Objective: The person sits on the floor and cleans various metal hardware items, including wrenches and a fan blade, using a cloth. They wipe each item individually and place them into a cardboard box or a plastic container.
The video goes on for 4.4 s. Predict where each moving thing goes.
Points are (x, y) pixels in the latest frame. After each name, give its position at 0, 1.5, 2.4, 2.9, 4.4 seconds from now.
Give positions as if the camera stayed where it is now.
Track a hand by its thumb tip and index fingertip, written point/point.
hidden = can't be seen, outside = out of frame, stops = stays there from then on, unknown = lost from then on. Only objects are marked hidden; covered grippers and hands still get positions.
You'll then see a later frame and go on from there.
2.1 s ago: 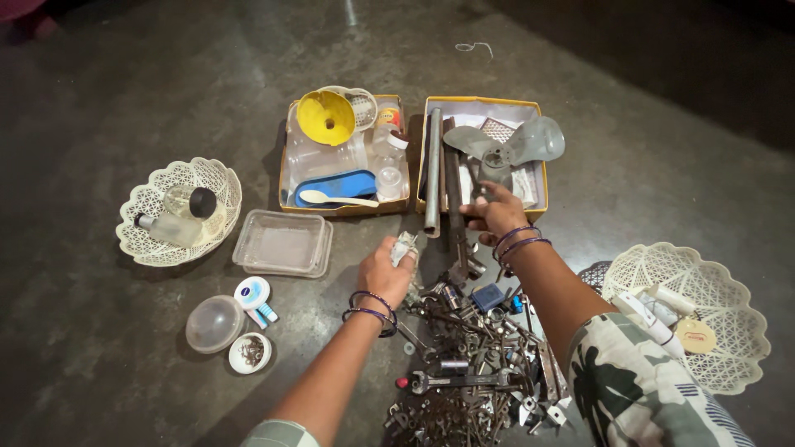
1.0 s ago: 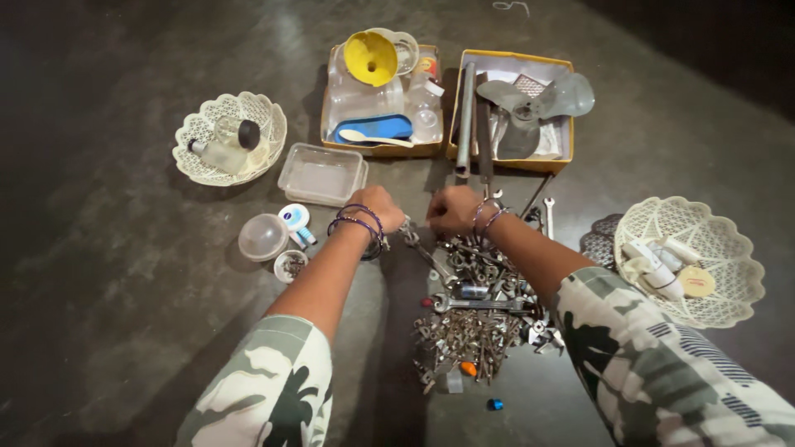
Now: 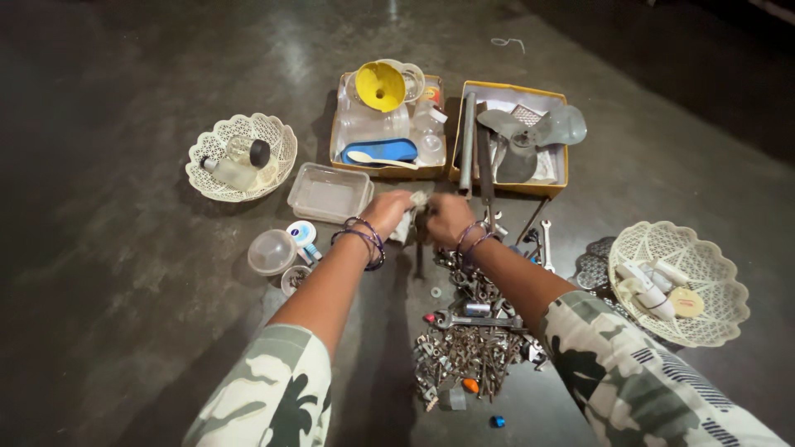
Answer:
dirty off-white cloth: (407, 217) (415, 233) (399, 213) (401, 244) (399, 239)
silver open-ended wrench: (420, 246) (433, 212) (464, 147) hidden (523, 137)
left hand: (410, 202)/(415, 206) (437, 223)/(427, 215) (400, 197)/(403, 191) (426, 188)/(419, 187) (446, 190)/(457, 175)
right hand: (422, 216)/(422, 211) (440, 173)/(444, 179) (462, 182)/(457, 189) (433, 206)/(442, 221) (519, 163)/(514, 150)

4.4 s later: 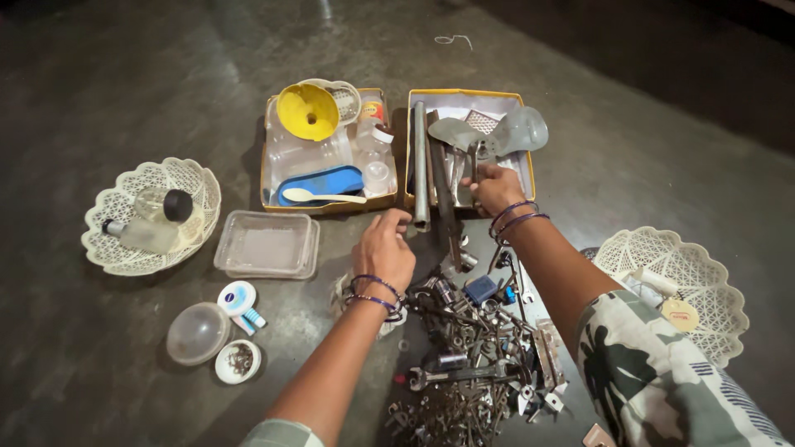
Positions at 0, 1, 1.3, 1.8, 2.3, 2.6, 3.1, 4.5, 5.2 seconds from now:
dirty off-white cloth: (352, 298) (352, 298) (352, 298) (352, 298) (352, 298) (352, 298) (352, 298) (352, 298) (356, 319)
silver open-ended wrench: (473, 165) (453, 177) stops
thin dark metal rod: (494, 258) (492, 260) (496, 251) (495, 241) (495, 241) (495, 241) (495, 241) (505, 223) (466, 272)
left hand: (396, 238)/(405, 220) (411, 242)/(428, 224) (445, 250)/(465, 231) (463, 254)/(489, 244) (454, 252)/(477, 238) (445, 252)/(468, 239) (436, 259)/(459, 243) (411, 265)/(428, 252) (358, 301)/(362, 280)
right hand: (475, 187)/(468, 172) (482, 221)/(480, 212) (502, 238)/(499, 237) (501, 265)/(514, 255) (489, 272)/(518, 250) (497, 273)/(508, 263) (493, 267)/(500, 263) (482, 247)/(476, 241) (491, 271)/(472, 255)

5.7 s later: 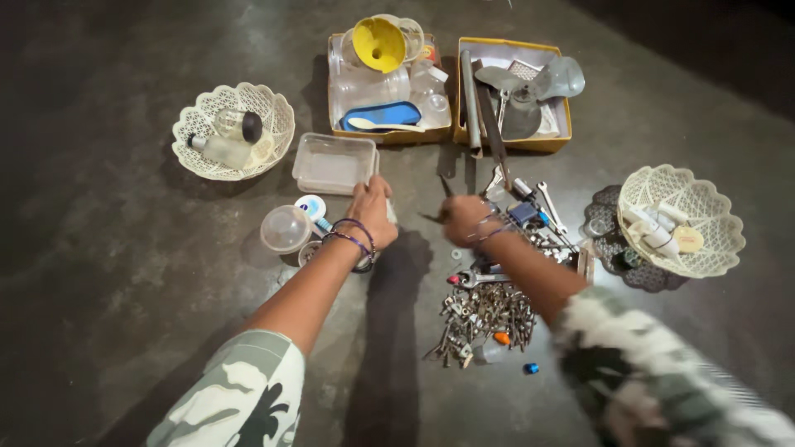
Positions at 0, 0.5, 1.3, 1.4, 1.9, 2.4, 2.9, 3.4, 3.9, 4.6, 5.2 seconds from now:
dirty off-white cloth: (386, 211) (362, 238) (405, 241) (390, 220) (397, 231) (371, 243) stops
thin dark metal rod: (432, 219) (411, 265) (425, 251) (434, 249) (424, 243) (389, 179) (335, 171) (328, 170) stops
dark tapered metal tool: (446, 189) (446, 189) (446, 189) (446, 189) (446, 189) (446, 189) (446, 189) (446, 189) (446, 189) (446, 189) (426, 204)
left hand: (385, 219)/(384, 189) (390, 277)/(388, 241) (406, 243)/(412, 232) (418, 246)/(424, 237) (388, 231)/(396, 221) (364, 199)/(364, 192) (301, 169)/(306, 166) (317, 177)/(320, 176) (370, 197)/(377, 189) (439, 230)/(453, 220) (451, 228)/(464, 220)
right hand: (450, 225)/(440, 220) (415, 280)/(422, 263) (428, 255)/(436, 258) (427, 252)/(438, 256) (452, 253)/(459, 255) (418, 196)/(422, 195) (341, 171)/(346, 169) (354, 184)/(349, 169) (410, 206)/(401, 190) (504, 265)/(498, 257) (530, 259)/(523, 254)

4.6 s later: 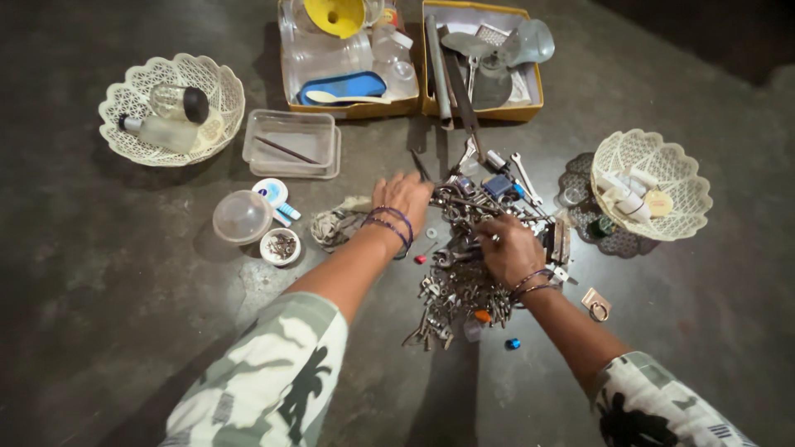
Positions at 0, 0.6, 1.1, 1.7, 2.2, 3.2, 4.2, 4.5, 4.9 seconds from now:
dirty off-white cloth: (339, 222) (339, 222) (339, 222) (374, 206) (389, 229) (410, 209) (435, 223) (425, 231) (444, 227)
dark tapered metal tool: (420, 166) (398, 179) (401, 194) (405, 211) (400, 220) (424, 182) (426, 204) (423, 215) (440, 201)
left hand: (414, 205)/(427, 194) (426, 202)/(438, 193) (447, 244)/(461, 237) (383, 211)/(391, 177) (384, 222)/(389, 216) (425, 211)/(411, 200) (406, 184)/(420, 195) (404, 192)/(403, 203) (424, 188)/(425, 172)
right hand: (483, 238)/(476, 230) (508, 229)/(502, 224) (457, 213)/(446, 219) (420, 218)/(417, 220) (400, 220)/(401, 227) (423, 186)/(421, 192) (430, 209)/(427, 198) (437, 226)/(436, 215) (446, 210)/(445, 212)

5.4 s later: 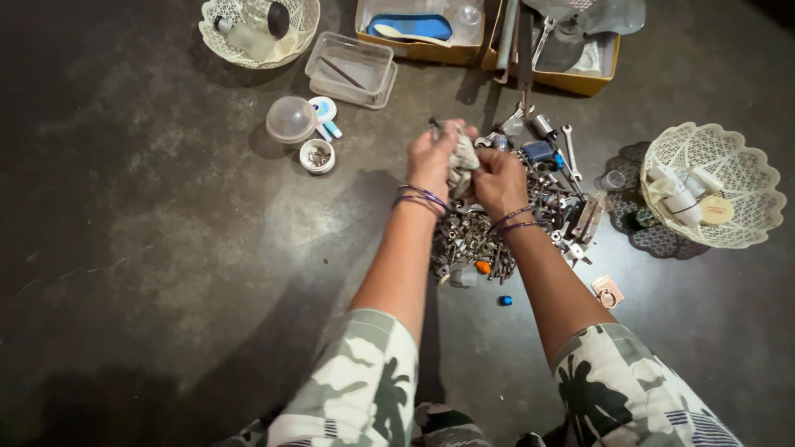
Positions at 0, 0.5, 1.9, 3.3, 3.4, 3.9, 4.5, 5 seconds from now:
dirty off-white cloth: (462, 161) (463, 162) (467, 203) (397, 207) (397, 207) (397, 207) (397, 207) (420, 208)
dark tapered metal tool: (442, 132) (449, 124) (479, 158) (352, 65) (353, 68) (342, 66) (355, 76) (355, 76)
left hand: (452, 123)/(461, 123) (451, 123)/(468, 133) (474, 158)/(484, 173) (356, 85)/(341, 66) (356, 85)/(342, 67) (361, 95)/(351, 71) (405, 122)/(409, 100) (431, 189)/(410, 161)
right hand: (468, 166)/(460, 165) (466, 177)/(452, 174) (496, 132)/(491, 133) (368, 78)/(370, 67) (366, 81)/(368, 70) (375, 83)/(362, 68) (427, 121)/(411, 106) (501, 180)/(503, 150)

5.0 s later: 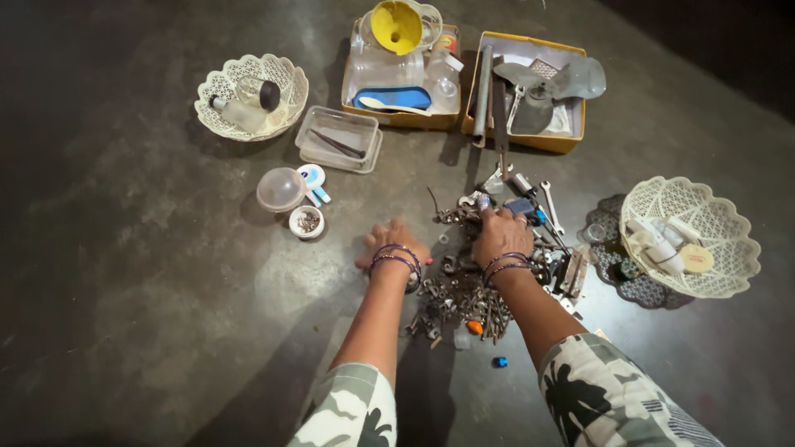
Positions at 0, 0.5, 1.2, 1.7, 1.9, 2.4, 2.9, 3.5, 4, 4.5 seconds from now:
dirty off-white cloth: (410, 271) (392, 226) (390, 242) (425, 220) (423, 227) (438, 243) (433, 251) (432, 258) (409, 206) (405, 225)
long dark metal bolt: hidden (476, 220) (425, 219) (431, 218) (437, 217) (452, 214) (458, 211) (457, 204) (426, 217) (415, 243)
left hand: (419, 252)/(398, 225) (394, 233)/(393, 220) (391, 250)/(391, 228) (433, 234)/(426, 197) (428, 234)/(423, 216) (452, 228)/(438, 224) (447, 229)/(441, 234) (444, 226)/(451, 228) (416, 197)/(407, 198) (389, 198)/(392, 211)
right hand: (485, 239)/(485, 211) (499, 236)/(495, 218) (428, 216)/(436, 194) (425, 212)/(431, 211) (423, 214)/(440, 217) (458, 191)/(467, 200) (472, 182)/(482, 195) (457, 197)/(447, 206) (423, 221)/(426, 214) (417, 224)/(422, 235)

